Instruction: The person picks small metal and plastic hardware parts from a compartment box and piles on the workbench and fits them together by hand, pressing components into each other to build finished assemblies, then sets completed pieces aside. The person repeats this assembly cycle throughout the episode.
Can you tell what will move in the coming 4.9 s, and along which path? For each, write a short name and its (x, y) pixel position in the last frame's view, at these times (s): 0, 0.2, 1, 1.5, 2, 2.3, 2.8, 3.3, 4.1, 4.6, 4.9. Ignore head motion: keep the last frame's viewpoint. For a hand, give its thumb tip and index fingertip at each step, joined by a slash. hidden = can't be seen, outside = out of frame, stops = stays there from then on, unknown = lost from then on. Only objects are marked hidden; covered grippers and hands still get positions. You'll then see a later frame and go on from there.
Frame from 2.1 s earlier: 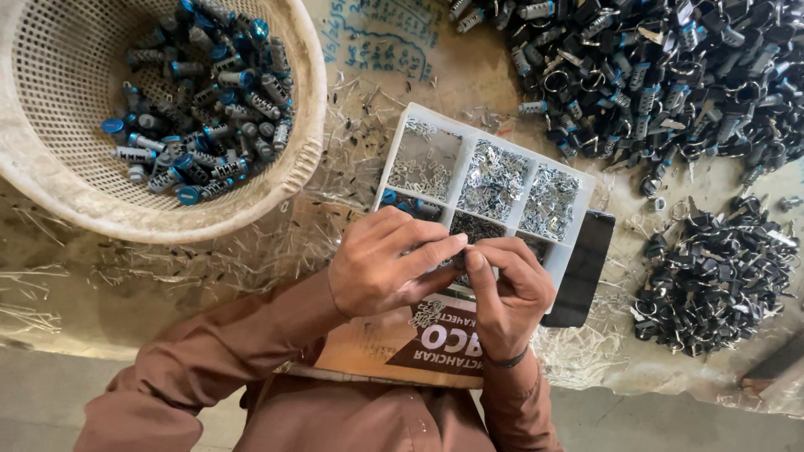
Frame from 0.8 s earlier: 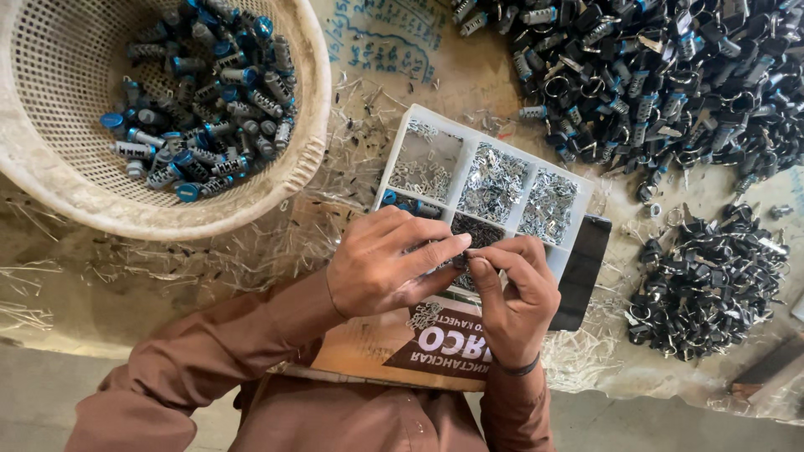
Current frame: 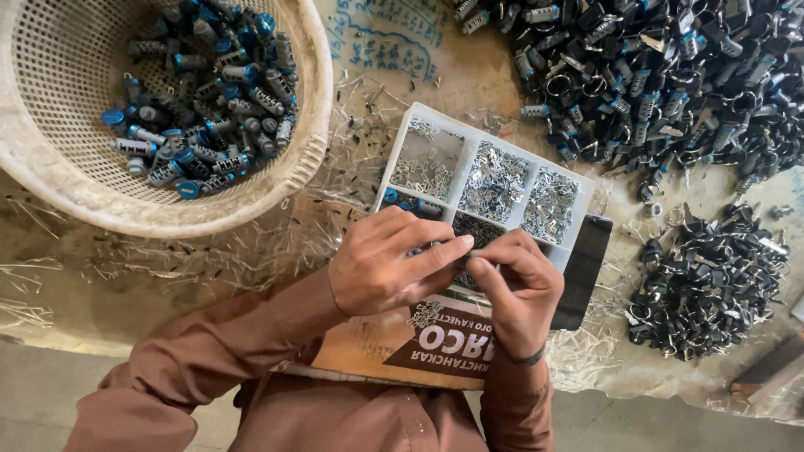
left hand: (452, 266)/(467, 239) (453, 267)/(467, 239) (449, 268)/(466, 240) (454, 275)/(466, 242) (452, 272)/(466, 240) (452, 270)/(466, 241) (452, 272)/(467, 241) (452, 270)/(464, 239) (448, 271)/(459, 242) (445, 271)/(454, 244) (445, 269)/(450, 245)
right hand: (473, 262)/(477, 257) (480, 256)/(482, 260) (474, 252)/(478, 258) (472, 251)/(477, 255) (458, 265)/(471, 253) (467, 267)/(472, 254) (475, 261)/(476, 254) (467, 254)/(470, 248) (484, 247)/(501, 232) (461, 253)/(472, 233) (610, 252)/(635, 237)

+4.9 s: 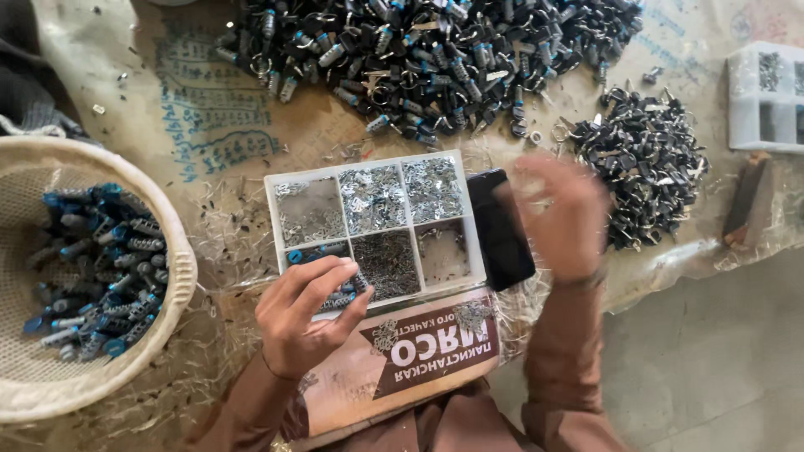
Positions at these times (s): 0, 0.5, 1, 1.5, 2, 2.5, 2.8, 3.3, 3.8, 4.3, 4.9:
grey lock cylinder with blue cap: (359, 281) (358, 280) (347, 278) (418, 404) (341, 385) (252, 433) (325, 424) (415, 416) (428, 411) (427, 402) (363, 389)
black-headed keys on a ring: hidden (614, 137) (583, 221) (553, 302) stops
left hand: (365, 287)/(350, 267) (366, 286)/(351, 266) (358, 284)/(341, 259) (428, 409)/(405, 386) (348, 391)/(325, 400) (271, 431)/(228, 431) (331, 432)/(307, 415) (415, 425)/(406, 403) (427, 420)/(424, 392) (423, 414)/(422, 387) (366, 403)/(349, 376)
right hand: (512, 192)/(521, 168) (601, 133)/(605, 126) (561, 301)/(561, 282) (576, 311)/(589, 307) (419, 418)/(421, 389) (340, 431)/(330, 358) (392, 433)/(388, 428) (440, 420)/(438, 412) (439, 392)/(443, 391) (443, 388)/(440, 376) (400, 405)/(410, 351)

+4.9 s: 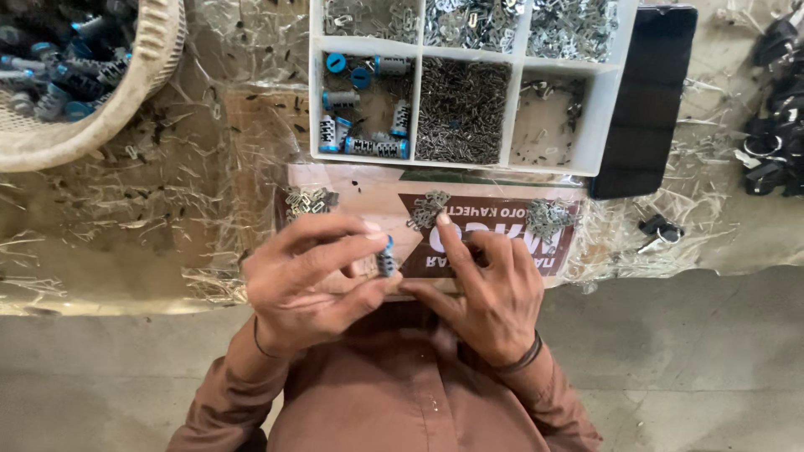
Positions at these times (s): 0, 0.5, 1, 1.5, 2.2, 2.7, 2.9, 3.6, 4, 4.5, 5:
grey lock cylinder with blue cap: (386, 256) (454, 306) (468, 308) (472, 310) (475, 306) (477, 307) (478, 307) (432, 337) (254, 271) (334, 271) (353, 282)
left hand: (384, 274)/(371, 235) (449, 317)/(452, 290) (455, 318)/(469, 283) (458, 323)/(479, 292) (469, 317)/(480, 286) (464, 319)/(483, 287) (462, 319)/(481, 287) (418, 341)/(417, 310) (271, 284)/(223, 257) (342, 284)/(316, 251) (359, 296)/(337, 265)
right hand: (420, 289)/(451, 234) (486, 298)/(495, 289) (483, 296)/(499, 302) (480, 308)/(488, 283) (492, 313)/(500, 308) (516, 307)/(527, 308) (490, 301)/(501, 301) (449, 299)/(456, 279) (344, 292)/(350, 231) (375, 287)/(383, 232) (424, 305)/(406, 289)

